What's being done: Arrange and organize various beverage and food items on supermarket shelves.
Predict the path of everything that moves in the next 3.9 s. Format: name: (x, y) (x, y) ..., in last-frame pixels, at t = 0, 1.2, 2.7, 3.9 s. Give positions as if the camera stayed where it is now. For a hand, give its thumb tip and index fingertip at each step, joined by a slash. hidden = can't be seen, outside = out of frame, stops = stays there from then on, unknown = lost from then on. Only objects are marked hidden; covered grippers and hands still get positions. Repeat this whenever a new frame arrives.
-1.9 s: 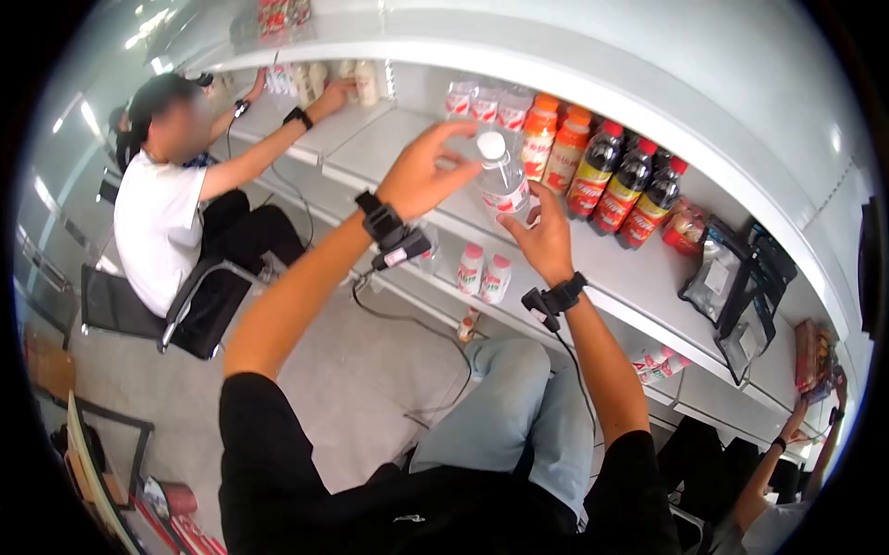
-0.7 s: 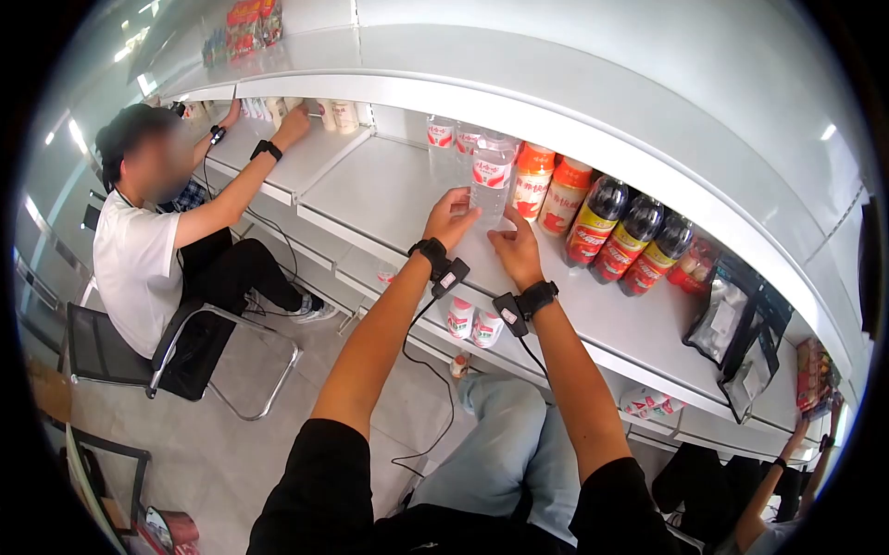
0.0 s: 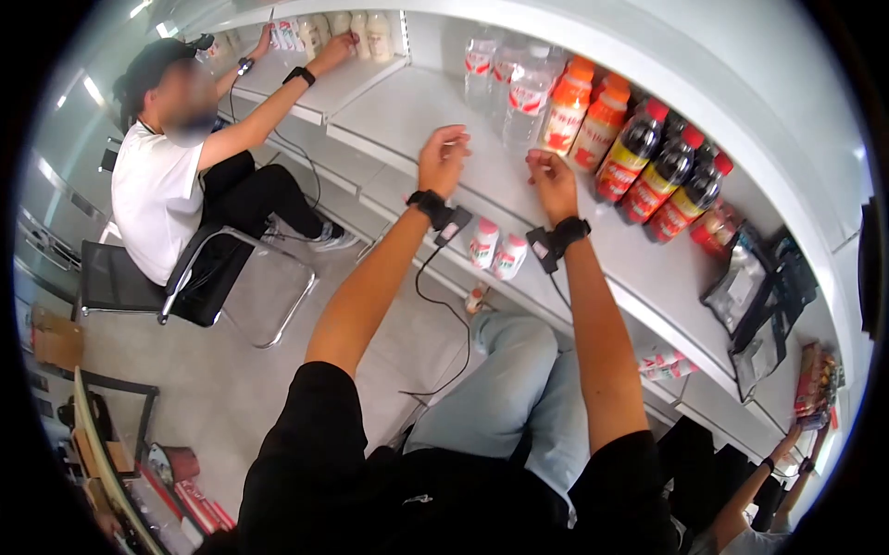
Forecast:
clear water bottle with red label: hidden (438, 264) (492, 93) (496, 92)
left hand: (465, 143)/(462, 132) (428, 242)/(421, 214) (482, 129)/(476, 108) (431, 193)/(405, 175)
right hand: (533, 165)/(530, 154) (536, 163)/(529, 158) (484, 164)/(485, 145) (497, 161)/(490, 157)

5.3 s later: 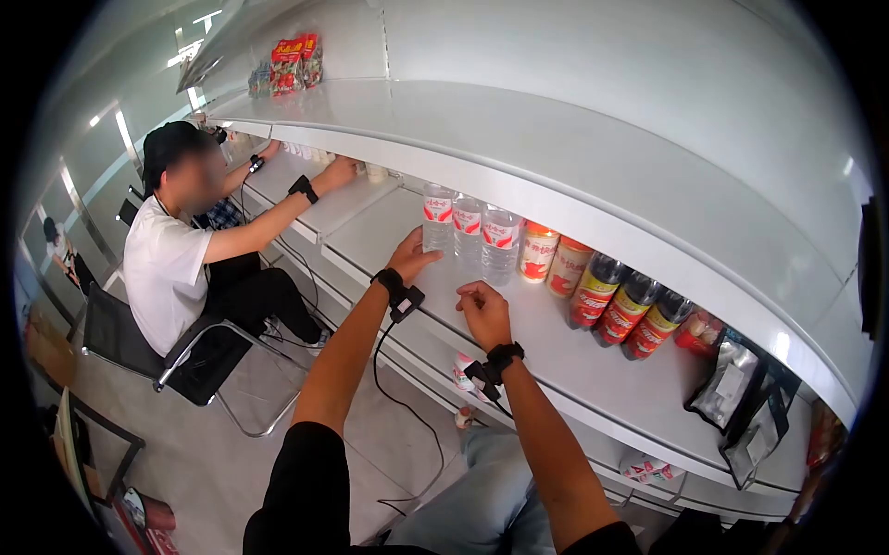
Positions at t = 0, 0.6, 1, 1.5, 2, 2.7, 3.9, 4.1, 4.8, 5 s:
white AD milk bottle with pink cap: (465, 372) (465, 372) (465, 372) (466, 367) (453, 392) (585, 538) (582, 460) (555, 353) (549, 282) (558, 276)
left hand: (440, 251)/(435, 228) (441, 250)/(439, 223) (440, 281)/(423, 247) (465, 368)/(452, 342) (450, 392)/(441, 373) outside/(603, 529) (547, 503)/(550, 456) (535, 410)/(525, 350) (530, 319)/(524, 292) (536, 307)/(530, 288)
right hand: (467, 296)/(460, 293) (467, 296)/(461, 292) (495, 324)/(487, 316) (689, 526)/(680, 527) (675, 553)/(668, 551) outside/(585, 522) (560, 505)/(598, 473) (551, 433)/(570, 402) (533, 354)/(554, 320) (536, 360)/(551, 325)

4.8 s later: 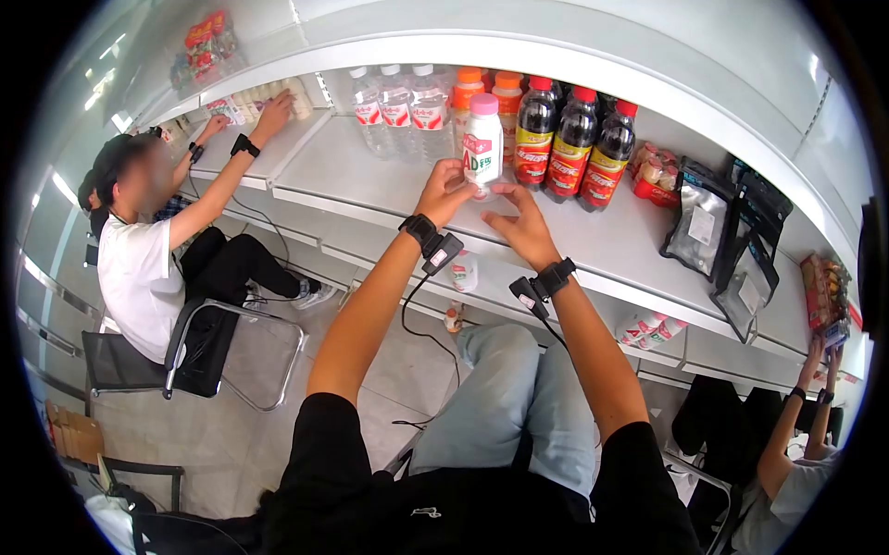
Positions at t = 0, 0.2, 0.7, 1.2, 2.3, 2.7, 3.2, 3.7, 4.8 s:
white AD milk bottle with pink cap: (464, 272) (464, 272) (464, 272) (464, 272) (464, 266) (455, 292) (420, 153) (455, 139) (466, 137)
left hand: (475, 187)/(464, 165) (480, 177)/(471, 162) (488, 171)/(479, 153) (496, 177)/(481, 150) (479, 278)/(456, 246) (464, 306)/(448, 276) (444, 178)/(413, 136) (453, 181)/(439, 160) (448, 168)/(435, 159)
right hand: (485, 216)/(498, 180) (489, 220)/(495, 185) (495, 219)/(496, 195) (496, 220)/(493, 204) (580, 340)/(575, 331) (545, 356)/(544, 339) (439, 254)/(444, 198) (460, 216)/(472, 175) (481, 230)/(476, 220)

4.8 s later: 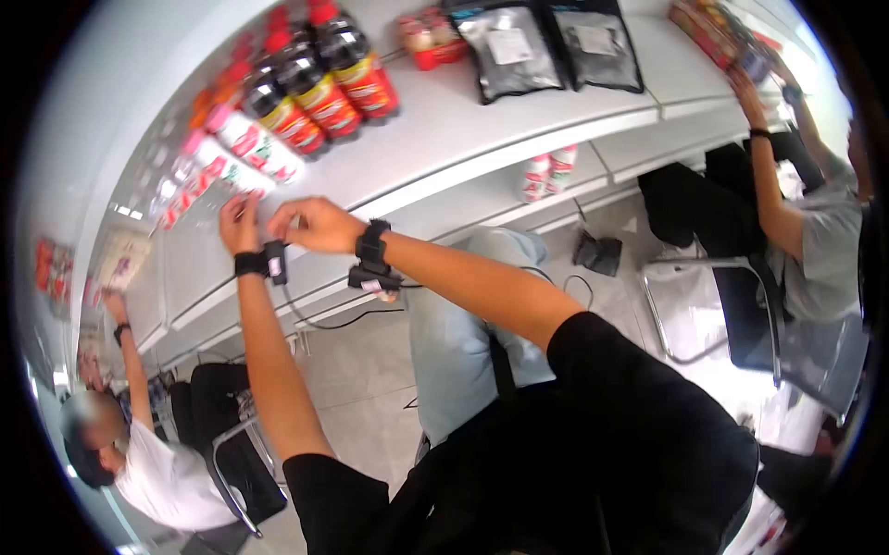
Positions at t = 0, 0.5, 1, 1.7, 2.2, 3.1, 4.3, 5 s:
black and silver pouch: (597, 253) (597, 253) (597, 253) (602, 252) (594, 265) (559, 216) (517, 54) (518, 58)
left hand: (252, 197)/(240, 197) (412, 196)/(410, 159) (500, 172)/(521, 139) (504, 193)/(497, 128) (505, 176)/(532, 135) (570, 316)/(586, 295) (504, 103)/(469, 73) (400, 304)/(401, 294)
right hand: (286, 237)/(277, 233) (598, 264)/(595, 259) (583, 270)/(584, 260) (573, 259)/(576, 255) (566, 283)/(572, 279) (666, 327)/(613, 263) (603, 270)/(590, 247) (549, 277)/(537, 266)

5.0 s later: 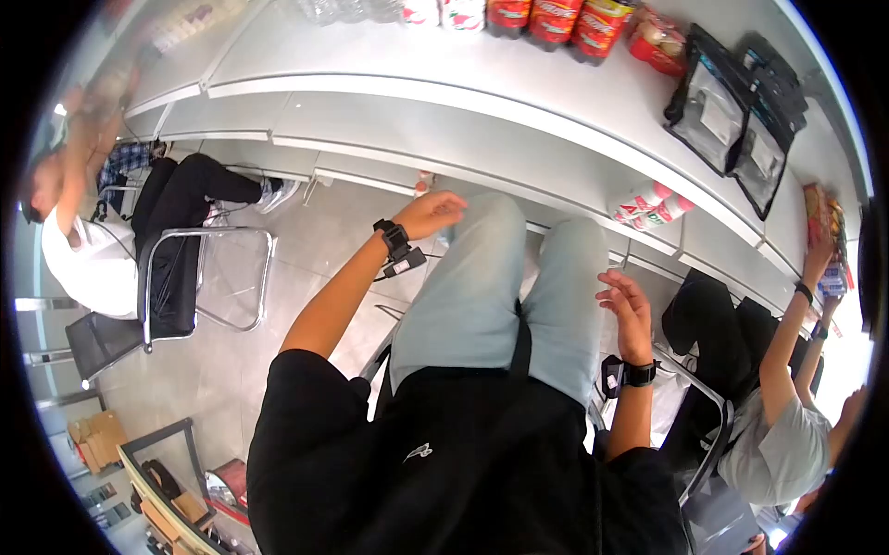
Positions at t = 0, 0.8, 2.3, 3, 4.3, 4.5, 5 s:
four-pack of orange-capped cartoon drink bottles: (424, 183) hidden (560, 47) (543, 37) (631, 31) stops
left hand: (458, 216)/(463, 207) (433, 192)/(426, 192) outside (464, 38)/(440, 20) (697, 67)/(690, 48) (677, 42)/(668, 25) (681, 38)/(675, 25)
right hand: (615, 291)/(608, 274) (596, 272)/(592, 260) (615, 117)/(653, 76) (608, 88)/(627, 71) (623, 90)/(623, 88) (619, 92)/(619, 90) (629, 90)/(627, 89)

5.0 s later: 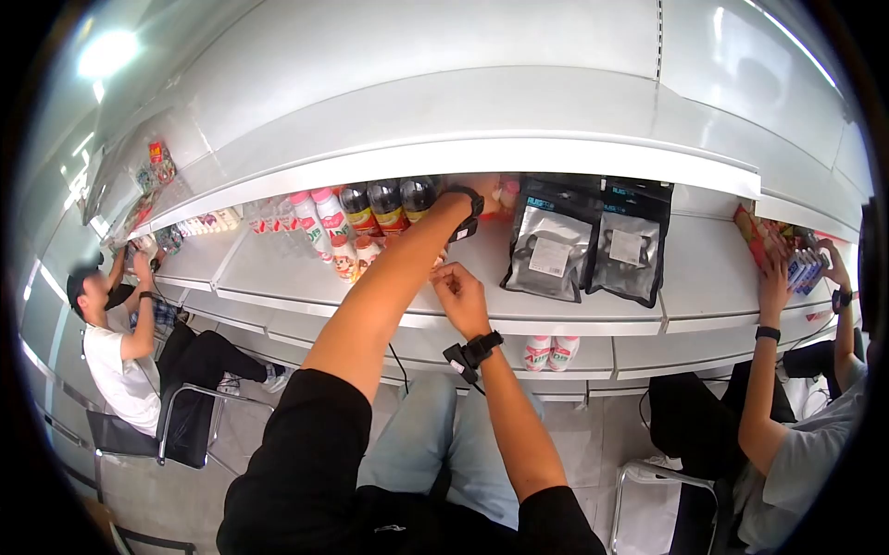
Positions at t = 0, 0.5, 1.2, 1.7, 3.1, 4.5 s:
black and silver pouch: (549, 253) (549, 253) (566, 310) (632, 270) (516, 254) (444, 265)
five-pack of red-topped yogurt drinks: (507, 191) (503, 180) (338, 283) (306, 364) (332, 387) (307, 259)
left hand: (494, 199)/(491, 190) (455, 192)/(443, 165) (299, 321)/(263, 304) (282, 392)/(248, 388) (307, 411)/(276, 404) (285, 262)/(271, 248)
right hand: (437, 277)/(437, 277) (451, 265)/(453, 260) (440, 291)/(444, 299) (489, 215)/(506, 223) (515, 280)/(534, 243) (311, 305)/(318, 268)

